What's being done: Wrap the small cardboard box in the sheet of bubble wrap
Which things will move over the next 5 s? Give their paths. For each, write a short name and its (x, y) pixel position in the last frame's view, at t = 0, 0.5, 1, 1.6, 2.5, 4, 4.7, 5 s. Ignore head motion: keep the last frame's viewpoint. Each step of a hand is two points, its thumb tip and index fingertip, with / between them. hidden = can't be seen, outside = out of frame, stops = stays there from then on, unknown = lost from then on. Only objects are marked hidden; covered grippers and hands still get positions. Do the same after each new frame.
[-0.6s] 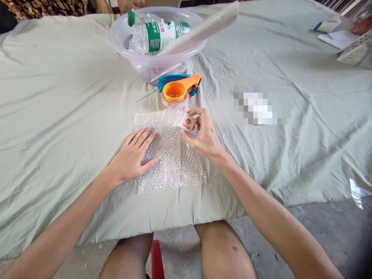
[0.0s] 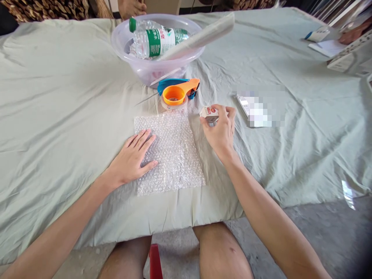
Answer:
small cardboard box: (210, 115) (212, 110) (209, 108) (207, 110) (207, 110) (208, 107) (209, 107) (177, 126)
orange and blue tape dispenser: (177, 93) (177, 93) (177, 93) (177, 93) (207, 85) stops
right hand: (202, 119)/(207, 109) (216, 114)/(214, 102) (211, 119)/(213, 102) (196, 92)/(186, 77) (214, 83)/(211, 77) (206, 116)/(205, 97) (208, 114)/(205, 102) (182, 129)/(185, 111)

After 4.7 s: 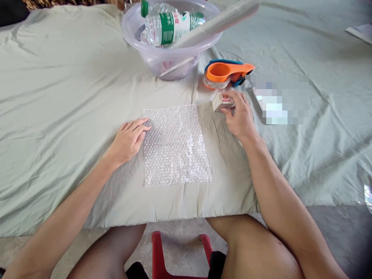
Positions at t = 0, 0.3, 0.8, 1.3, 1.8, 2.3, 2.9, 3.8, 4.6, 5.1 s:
small cardboard box: (222, 101) (189, 119) (173, 139) (173, 131) stops
sheet of bubble wrap: (176, 145) (176, 145) (176, 145) (176, 145) (176, 145) (176, 145) (176, 145) (175, 145) (179, 146) (185, 144)
left hand: (142, 131)/(149, 130) (143, 132)/(149, 129) (143, 133)/(149, 129) (143, 132)/(150, 130) (142, 132)/(150, 128) (144, 132)/(151, 128) (144, 133)/(150, 124) (152, 140)/(142, 113) (154, 129)/(147, 143) (167, 122)/(161, 137)
right hand: (220, 108)/(218, 95) (193, 122)/(198, 104) (172, 148)/(168, 135) (173, 138)/(176, 131) (199, 124)/(187, 121) (185, 137)/(182, 116) (178, 135)/(169, 126) (193, 124)/(197, 110) (188, 121)/(192, 120) (187, 126)/(180, 125)

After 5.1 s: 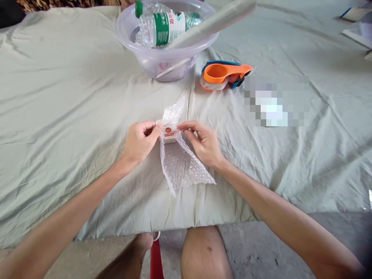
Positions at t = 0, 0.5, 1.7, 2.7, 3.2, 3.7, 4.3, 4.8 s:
sheet of bubble wrap: (179, 150) (173, 149) (169, 149) (174, 149) (174, 153) (175, 154) (171, 163) (174, 161)
left hand: (161, 125)/(155, 142) (151, 124)/(147, 139) (154, 120)/(146, 140) (165, 131)/(155, 119) (171, 134)/(166, 122) (171, 133)/(164, 124) (174, 137)/(168, 127) (164, 140)/(170, 138)
right hand: (183, 129)/(175, 129) (174, 140)/(166, 136) (175, 139)/(161, 138) (184, 136)/(166, 138) (177, 134)/(180, 130) (174, 132)/(173, 131) (175, 136)/(167, 133) (186, 139)/(169, 136)

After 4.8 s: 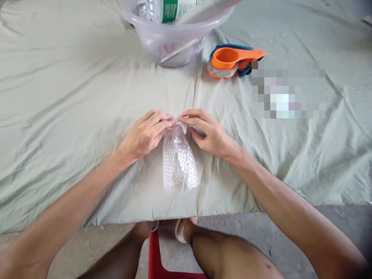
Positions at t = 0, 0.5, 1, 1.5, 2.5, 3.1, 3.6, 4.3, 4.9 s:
sheet of bubble wrap: (179, 149) (181, 151) (178, 143) (181, 123) (176, 118) (178, 123) (179, 127) stops
left hand: (169, 127)/(175, 126) (168, 139)/(177, 123) (170, 127)/(174, 125) (175, 125)/(170, 130) (169, 123)/(183, 111) (181, 139)/(179, 102) (183, 148)/(181, 106) (171, 129)/(172, 112) (174, 129)/(168, 131)
right hand: (192, 127)/(174, 123) (183, 131)/(175, 123) (180, 133)/(174, 122) (185, 129)/(186, 133) (184, 124)/(180, 123) (179, 132)/(174, 112) (173, 138)/(173, 109) (186, 135)/(177, 119) (184, 136)/(180, 115)

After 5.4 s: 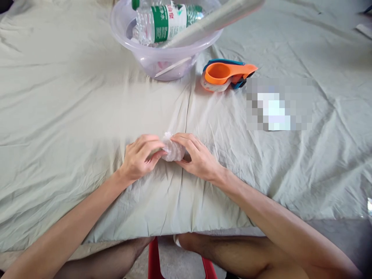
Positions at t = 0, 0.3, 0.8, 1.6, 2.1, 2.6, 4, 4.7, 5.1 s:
sheet of bubble wrap: (172, 148) (173, 148) (173, 154) (175, 154) (174, 152) (176, 154) (175, 157) (176, 154) (173, 153)
strip of clear tape: hidden hidden hidden hidden hidden hidden (283, 222) (293, 248) (249, 219)
left hand: (167, 148)/(163, 147) (164, 150)/(168, 152) (171, 162)/(173, 144) (169, 159)/(174, 155) (171, 162)/(175, 155) (170, 161)/(184, 155) (169, 159)/(184, 155) (168, 159)/(184, 153) (167, 157)/(180, 150)
right hand: (175, 154)/(167, 139) (178, 151)/(167, 143) (182, 164)/(171, 156) (213, 138)/(202, 144) (187, 144)/(182, 138) (335, 212)/(315, 200) (274, 210)/(286, 222) (297, 255)/(289, 260) unknown

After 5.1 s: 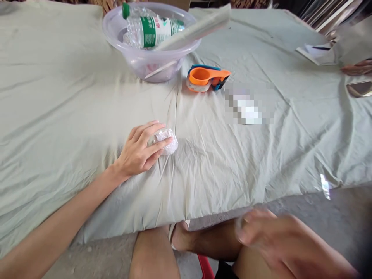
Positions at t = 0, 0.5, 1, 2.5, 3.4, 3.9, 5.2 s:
strip of clear tape: (234, 193) (164, 146) (165, 133) (165, 130) hidden hidden hidden
left hand: (160, 146)/(172, 138) (159, 144)/(166, 146) (161, 144)/(166, 144) (160, 147)/(167, 150) (166, 157)/(167, 152) (162, 152)/(167, 150) (160, 148)/(164, 122)

